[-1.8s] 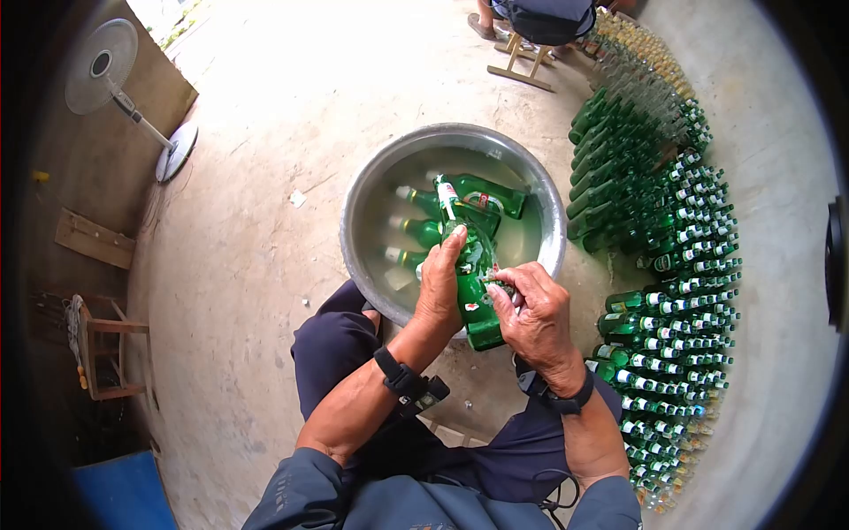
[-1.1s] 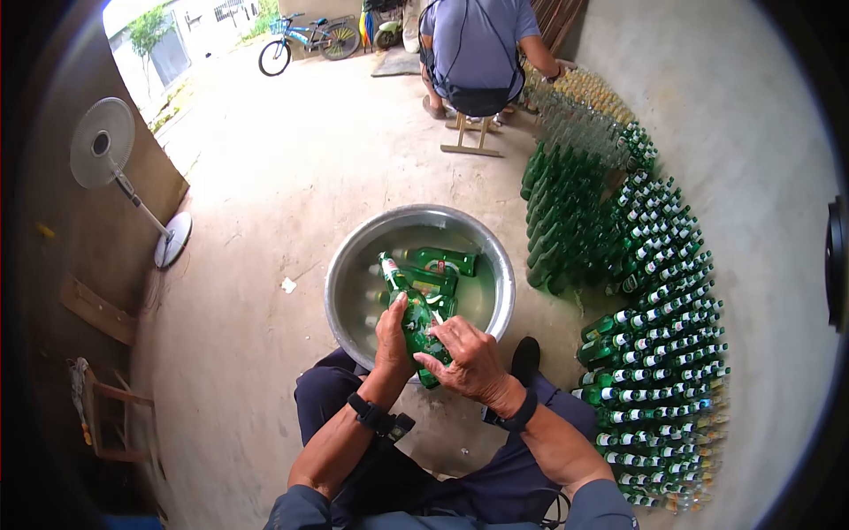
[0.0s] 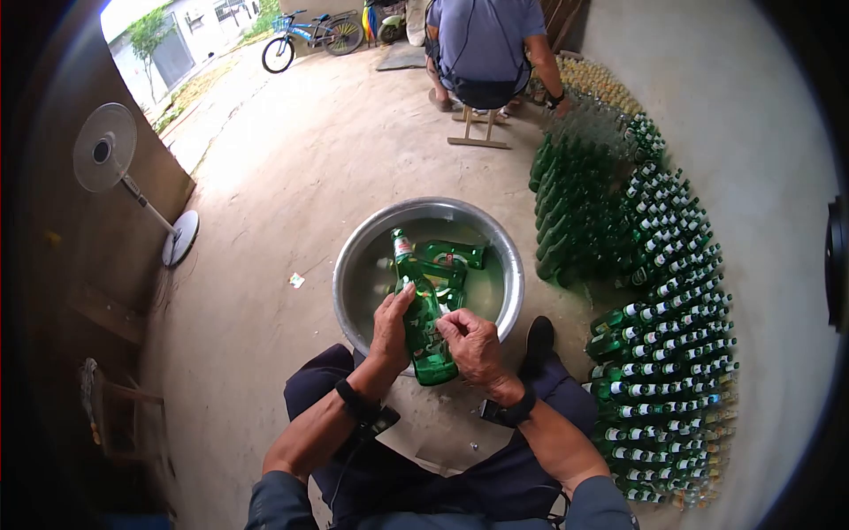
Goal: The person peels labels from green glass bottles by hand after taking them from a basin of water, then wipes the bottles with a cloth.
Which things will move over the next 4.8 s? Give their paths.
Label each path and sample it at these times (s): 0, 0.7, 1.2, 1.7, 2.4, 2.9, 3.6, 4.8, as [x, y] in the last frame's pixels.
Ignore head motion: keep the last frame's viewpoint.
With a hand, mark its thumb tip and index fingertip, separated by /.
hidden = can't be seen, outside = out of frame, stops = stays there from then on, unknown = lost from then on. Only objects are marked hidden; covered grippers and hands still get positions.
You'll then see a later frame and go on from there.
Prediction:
green glass beer bottle: [421, 313] [404, 303] [405, 298] [411, 302] [421, 312] [422, 311] [422, 300] [418, 300]
peeled label scrap: hidden hidden hidden hidden [440, 289] [444, 287] [442, 289] [433, 309]
left hand: [410, 284]/[419, 291] [381, 273]/[404, 273] [389, 275]/[398, 280] [395, 276]/[408, 283] [399, 279]/[420, 283] [393, 275]/[427, 280] [394, 270]/[425, 269] [392, 268]/[422, 269]
right hand: [439, 317]/[442, 323] [413, 311]/[416, 297] [412, 318]/[424, 291] [414, 334]/[430, 292] [433, 294]/[438, 297] [438, 295]/[440, 291] [437, 300]/[435, 293] [437, 315]/[434, 311]

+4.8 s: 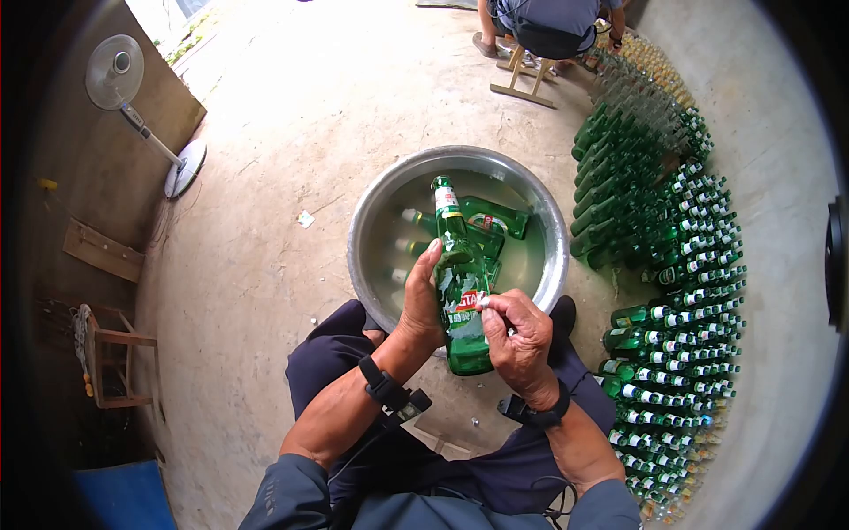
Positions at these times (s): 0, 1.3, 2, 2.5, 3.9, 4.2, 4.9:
green glass beer bottle: [462, 282] [467, 288] [449, 279] [434, 279] [460, 278] [463, 273] [451, 275]
peeled label scrap: [483, 299] [488, 281] [491, 274] [517, 268] [479, 267] [490, 267] [484, 262]
left hand: [435, 237]/[472, 242] [448, 241]/[480, 246] [424, 233]/[451, 235] [411, 236]/[439, 240] [441, 242]/[461, 246] [438, 234]/[462, 236] [424, 234]/[455, 238]
right hand: [486, 308]/[483, 302] [492, 290]/[489, 277] [490, 267]/[483, 276] [517, 266]/[518, 270] [481, 263]/[476, 262] [488, 261]/[489, 260] [487, 262]/[482, 255]

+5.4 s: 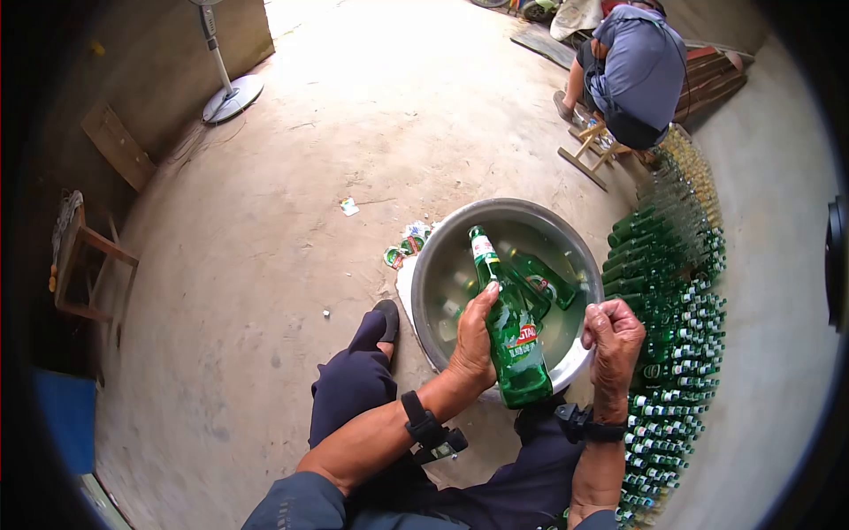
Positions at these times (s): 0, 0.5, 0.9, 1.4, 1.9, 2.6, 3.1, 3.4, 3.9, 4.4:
green glass beer bottle: [509, 325] [465, 301] [447, 289] [483, 309] [527, 315] [577, 330] [573, 324] [578, 325] [577, 326] [570, 319]
left hand: [495, 281]/[520, 285] [437, 260]/[462, 254] [418, 250]/[442, 244] [461, 264]/[482, 266] [508, 272]/[531, 277] [559, 309]/[577, 324] [565, 313]/[571, 314] [572, 315]/[576, 315] [573, 317]/[576, 315] [568, 312]/[570, 304]
right hand: [591, 305]/[592, 314] [448, 170]/[449, 159] [449, 175]/[453, 173] [538, 286]/[530, 296] [555, 341]/[531, 328] [579, 361]/[574, 348] [580, 353]/[563, 339] [582, 354]/[572, 343] [575, 354]/[572, 344] [575, 359]/[598, 342]

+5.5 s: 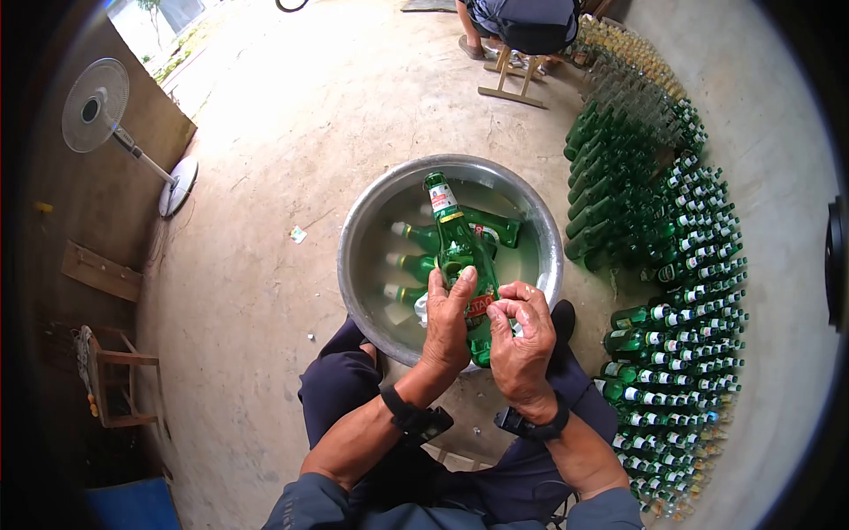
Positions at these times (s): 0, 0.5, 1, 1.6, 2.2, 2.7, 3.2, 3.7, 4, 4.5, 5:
green glass beer bottle: [464, 269] [466, 271] [472, 271] [473, 274] [474, 274] [475, 274] [479, 278] [481, 281] [480, 280] stops
left hand: [464, 266]/[466, 261] [468, 268]/[466, 264] [474, 271]/[472, 265] [470, 271]/[471, 269] [467, 270]/[470, 267] [472, 274]/[471, 269] [473, 274]/[473, 268] [474, 272]/[477, 275] [471, 271]/[475, 276] [465, 270]/[470, 271] [466, 271]/[470, 272]
right hand: [490, 309]/[497, 303] [491, 303]/[500, 286] [500, 300]/[503, 292] [495, 309]/[503, 306] [495, 309]/[502, 304] [496, 308]/[501, 293] [503, 303]/[509, 299] [506, 306]/[513, 302] [503, 313]/[510, 309] [502, 310]/[510, 307] [496, 309]/[499, 294]

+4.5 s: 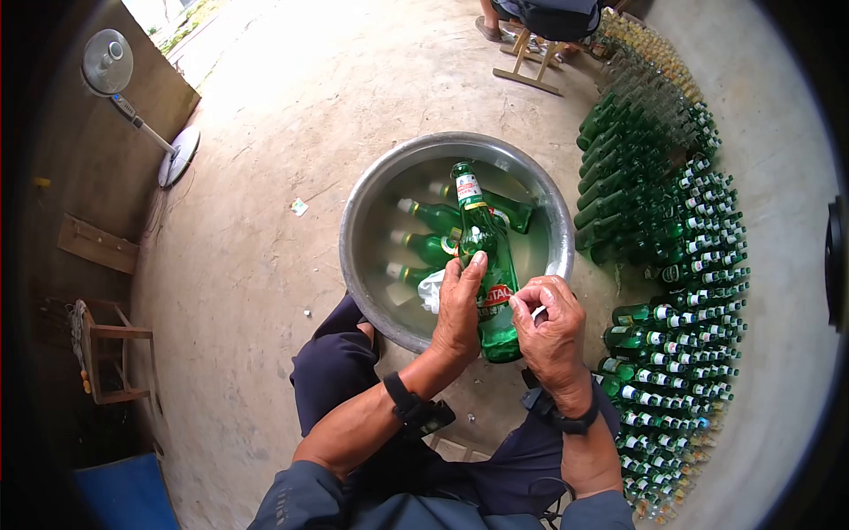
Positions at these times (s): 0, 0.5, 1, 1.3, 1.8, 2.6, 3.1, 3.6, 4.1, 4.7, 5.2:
right hand: [515, 299]/[524, 297] [509, 297]/[513, 281] [511, 300]/[519, 297] [506, 307]/[515, 303] [513, 298]/[519, 282] [513, 304]/[520, 303] [506, 311]/[513, 309] [506, 317]/[513, 315] [516, 302]/[520, 302] [499, 305]/[513, 299] [502, 304]/[516, 301]

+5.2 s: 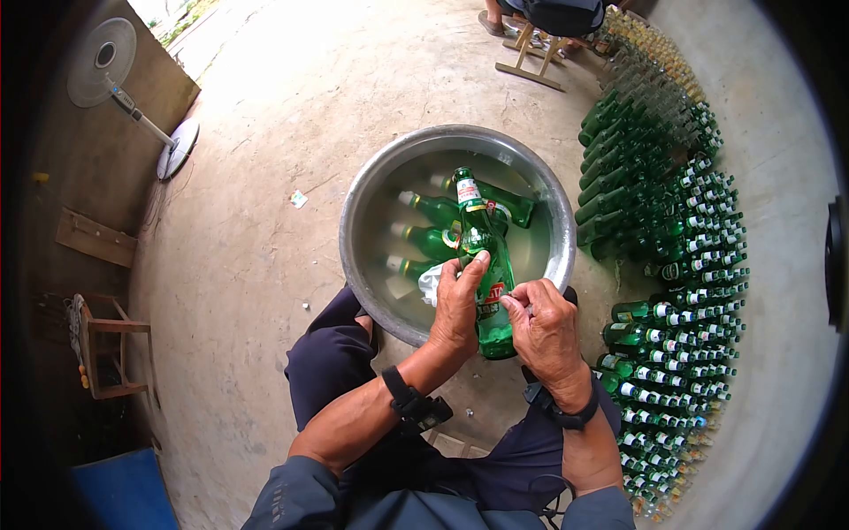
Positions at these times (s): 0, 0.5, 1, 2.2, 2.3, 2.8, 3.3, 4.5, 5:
green glass beer bottle: [484, 265] [485, 265] [482, 264] [441, 257] [432, 255] [385, 253] [398, 261] [411, 261] [424, 263]
white cloth: [430, 284] [430, 284] [430, 284] [430, 284] [430, 284] [430, 284] [430, 284] [434, 268] [409, 278]
left hand: [479, 251]/[479, 262] [480, 249]/[481, 255] [478, 248]/[477, 254] [419, 228]/[450, 225] [410, 228]/[442, 223] [357, 224]/[384, 218] [369, 235]/[395, 233] [389, 237]/[406, 238] [406, 237]/[422, 245]
right hand: [504, 298]/[519, 295] [511, 296]/[518, 294] [508, 297]/[515, 295] [530, 277]/[534, 277] [528, 277]/[532, 277] [518, 272]/[525, 270] [506, 282]/[511, 254] [466, 298]/[461, 281] [493, 256]/[477, 236]

